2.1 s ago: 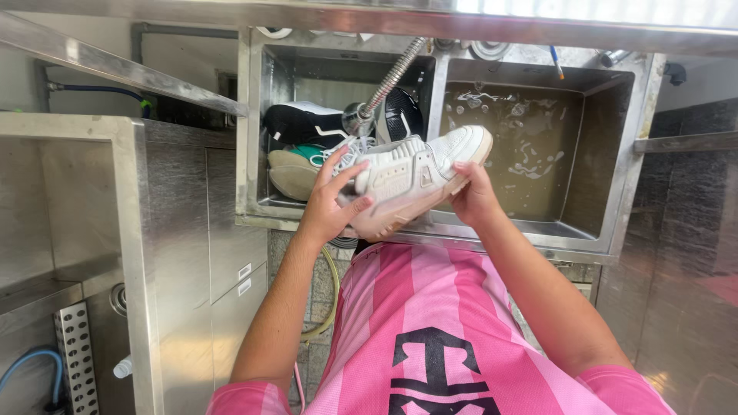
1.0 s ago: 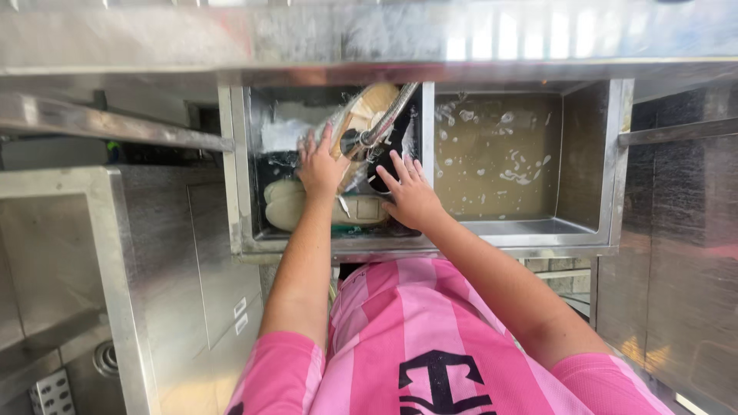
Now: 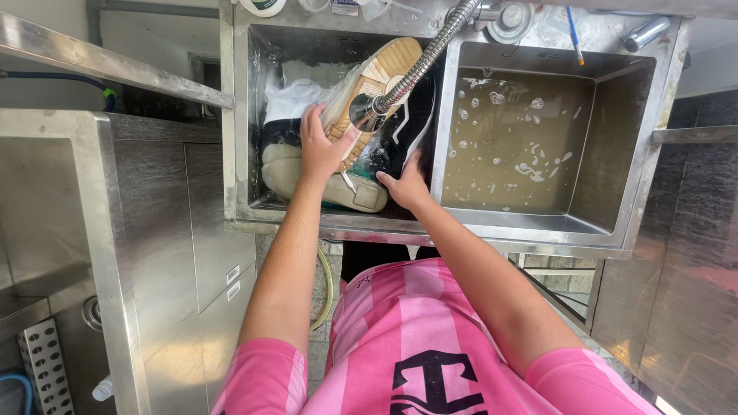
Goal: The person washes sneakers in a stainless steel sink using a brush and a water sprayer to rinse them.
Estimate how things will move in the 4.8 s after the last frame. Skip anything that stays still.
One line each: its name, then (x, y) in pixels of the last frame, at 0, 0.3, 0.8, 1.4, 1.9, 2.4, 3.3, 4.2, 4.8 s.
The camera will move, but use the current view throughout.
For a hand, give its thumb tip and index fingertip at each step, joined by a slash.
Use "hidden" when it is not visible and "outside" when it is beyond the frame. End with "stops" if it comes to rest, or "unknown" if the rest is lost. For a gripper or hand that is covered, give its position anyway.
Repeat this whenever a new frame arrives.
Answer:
white leather sneaker with tan sole: (369, 98) (370, 102) (371, 110) (389, 125) (389, 125) (402, 120) (412, 170) (366, 261) (272, 312)
white and lavender sneaker with black sole: (409, 133) (402, 147) (451, 220) (617, 304) (657, 272) outside (715, 361) outside outside
left hand: (357, 132)/(322, 103) (356, 162)/(322, 113) (353, 163)/(324, 144) (447, 224)/(405, 164) (460, 210)/(432, 167) (381, 177)/(343, 128) (359, 182)/(371, 173) (315, 303)/(333, 260) (273, 343)/(251, 306)
right hand: (381, 175)/(423, 148) (379, 158)/(401, 147) (419, 187)/(410, 169) (466, 182)/(436, 168) (484, 204)/(495, 172) (489, 217)/(495, 187) (531, 260)/(533, 242) (497, 265)/(499, 247) (431, 286)/(435, 267)

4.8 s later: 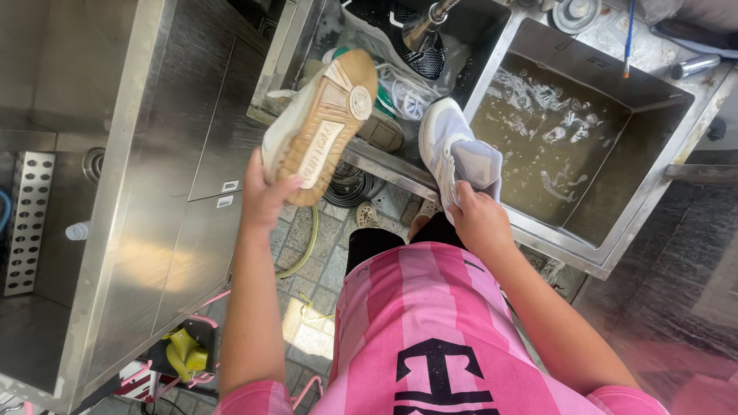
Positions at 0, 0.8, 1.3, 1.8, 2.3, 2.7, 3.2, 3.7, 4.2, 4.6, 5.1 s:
white leather sneaker with tan sole: (321, 124) (350, 139) (357, 145) (369, 146) (357, 139) (338, 140) (207, 148) (202, 100) (330, 77) (370, 81) (392, 66)
white and lavender sneaker with black sole: (459, 159) (471, 167) (470, 171) (480, 168) (481, 161) (460, 153) (295, 107) (291, 110) (282, 93) stops
chrome sprayer on flexible hose: (421, 32) (421, 32) (421, 32) (421, 32) (421, 32) (421, 32) (421, 32) (421, 32) (421, 32) (421, 32) (429, 55)
left hand: (297, 179)/(286, 147) (362, 218)/(365, 190) (374, 196)/(368, 188) (352, 162)/(334, 146) (344, 162)/(332, 156) (315, 156)/(315, 161) (195, 180)/(199, 193) (198, 130)/(201, 148) (321, 101)/(318, 120) (357, 113)/(356, 121) (387, 101)/(384, 104)
right hand: (449, 208)/(460, 191) (465, 226)/(475, 219) (460, 229)/(468, 223) (471, 231)/(476, 218) (474, 228)/(477, 213) (464, 217)/(467, 209) (328, 160)/(311, 145) (296, 162)/(283, 135) (544, 16)/outside (506, 61)/(526, 4) (414, 67)/(423, 33)

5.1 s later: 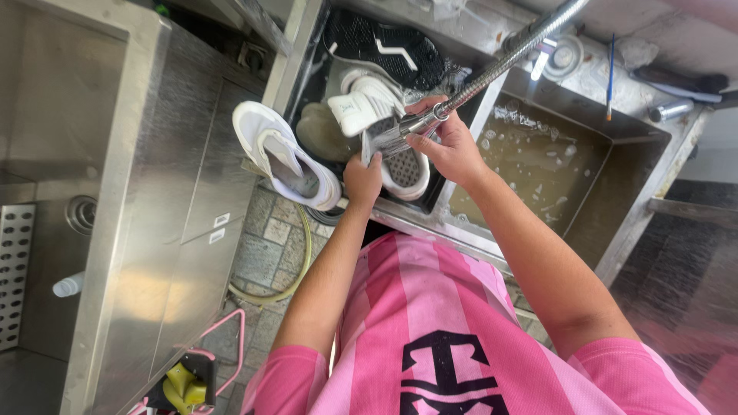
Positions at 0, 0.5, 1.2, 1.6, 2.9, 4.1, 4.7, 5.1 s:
white leather sneaker with tan sole: (384, 129) (384, 131) (386, 125) (372, 134) (409, 94) (418, 122) (429, 128) (404, 129)
chrome sprayer on flexible hose: (421, 122) (422, 138) stops
left hand: (378, 156)/(375, 157) (373, 156)/(373, 154) (388, 152)/(368, 135) (373, 142)/(369, 131) (383, 134)/(390, 153) (401, 150)/(401, 146) (401, 148)/(400, 142) (403, 151)/(381, 126)
right hand: (409, 141)/(416, 110) (418, 148)/(407, 147) (392, 169)/(402, 145) (384, 160)/(394, 140) (420, 132)/(443, 101) (438, 154)/(440, 133) (450, 154)/(445, 147) (426, 173)/(427, 136)

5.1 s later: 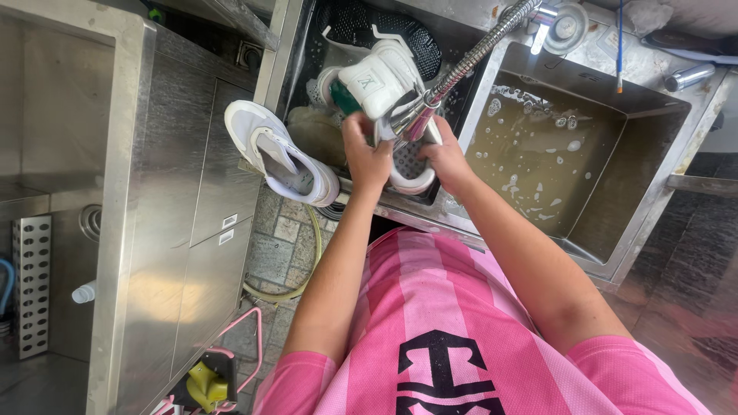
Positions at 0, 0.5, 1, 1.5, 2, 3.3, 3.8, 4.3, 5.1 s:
white leather sneaker with tan sole: (394, 110) (425, 144) (431, 146) (429, 145) (429, 145) (465, 126) (492, 127) (507, 157) (464, 205)
left hand: (394, 133)/(369, 109) (404, 109)/(373, 65) (412, 125)/(394, 130) (414, 124)/(400, 110) (412, 122)/(399, 129) (447, 135)/(441, 115) (481, 115)/(482, 98) (488, 156)/(469, 122) (464, 246)/(459, 216)
right hand: (422, 155)/(421, 115) (457, 167)/(453, 123) (454, 164)/(460, 123) (456, 163)/(458, 119) (449, 159)/(445, 120) (445, 189)/(489, 141) (460, 220)/(495, 174) (485, 236)/(531, 193) (499, 244)/(491, 215)

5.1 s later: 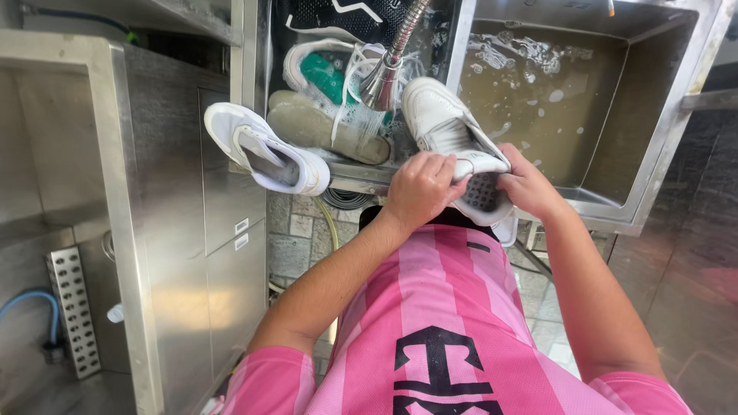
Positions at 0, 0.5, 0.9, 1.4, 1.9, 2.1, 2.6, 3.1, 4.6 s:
white leather sneaker with tan sole: (458, 150) (453, 137) (444, 136) (449, 117) (463, 114) (477, 123) (551, 155) (660, 156) (718, 156)
white and lavender sneaker with black sole: (346, 14) (346, 14) (346, 14) (346, 14) (346, 14) (345, 3) (331, 6) (340, 10) (487, 80)
left hand: (465, 189)/(453, 160) (470, 186)/(447, 153) (393, 162)/(385, 140) (345, 103)/(311, 137) (395, 38)/(377, 20) (421, 18)/outside outside/(374, 45) (398, 9)/(384, 25) (503, 154)/(462, 95)
right hand: (502, 184)/(489, 157) (488, 171)/(485, 133) (478, 175)/(451, 144) (470, 171)/(477, 116) (487, 182)/(486, 126) (535, 158)/(506, 132) (615, 175)/(581, 159) (705, 204)/(701, 174) (549, 46)/(494, 53)

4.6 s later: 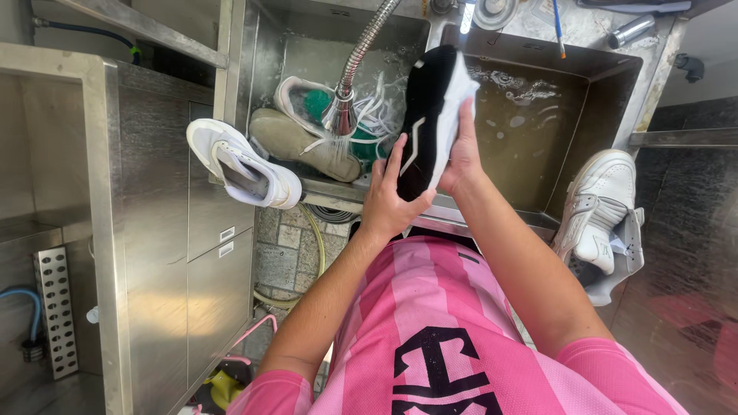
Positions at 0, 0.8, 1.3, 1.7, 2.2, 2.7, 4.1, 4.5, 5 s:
white and lavender sneaker with black sole: (435, 121) (507, 103) (485, 88) (444, 155) (483, 198) (510, 225) (422, 210) (422, 210) hidden
bunch of white shoelaces: (369, 115) (369, 115) (369, 115) (369, 115) (369, 115) (394, 106) (351, 134) (350, 140) (350, 143)
left hand: (428, 195)/(395, 139) (482, 170)/(459, 98) (471, 152)/(434, 97) (388, 125)/(426, 157) (384, 139)/(371, 131) (404, 95)/(406, 85) (320, 139)/(315, 129) (349, 173)/(344, 143) (355, 178)/(350, 134)
right hand: (474, 100)/(429, 101) (501, 99)/(472, 100) (524, 93)/(500, 87) (497, 172)/(497, 119) (533, 230)/(536, 217) (551, 257)/(559, 244) (381, 113)/(388, 95) (354, 103)/(378, 92) (347, 116)/(360, 119)

